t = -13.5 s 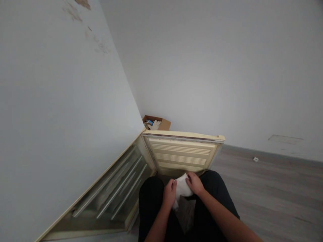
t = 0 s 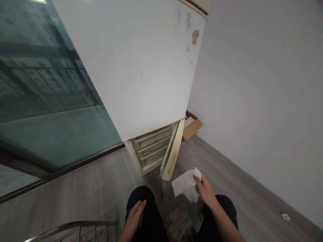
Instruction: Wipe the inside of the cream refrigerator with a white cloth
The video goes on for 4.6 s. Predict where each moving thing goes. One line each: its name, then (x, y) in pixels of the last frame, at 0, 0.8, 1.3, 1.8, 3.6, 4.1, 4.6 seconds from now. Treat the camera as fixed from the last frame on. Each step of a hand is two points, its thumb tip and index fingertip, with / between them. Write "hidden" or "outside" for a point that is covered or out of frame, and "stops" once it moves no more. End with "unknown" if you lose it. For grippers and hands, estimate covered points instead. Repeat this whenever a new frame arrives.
white cloth: (187, 184) (214, 194) (215, 193) (211, 191) hidden (169, 176) (160, 189)
lower refrigerator door: (173, 151) (158, 152) (157, 149) stops
left hand: (145, 201)/(142, 212) (138, 164)/(135, 166) (132, 154)/(128, 159) (145, 178)/(144, 181) (137, 172)/(137, 177) (125, 182)/(125, 187) (156, 191)/(157, 190)
right hand: (194, 175)/(192, 171) (217, 196)/(218, 194) (218, 195)/(218, 195) (215, 192)/(215, 192) unknown

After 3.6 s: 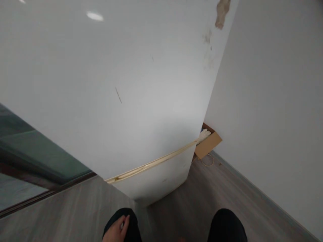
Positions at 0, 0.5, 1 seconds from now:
white cloth: hidden (175, 226) outside
left hand: (131, 218)/(131, 224) (109, 241)/outside outside

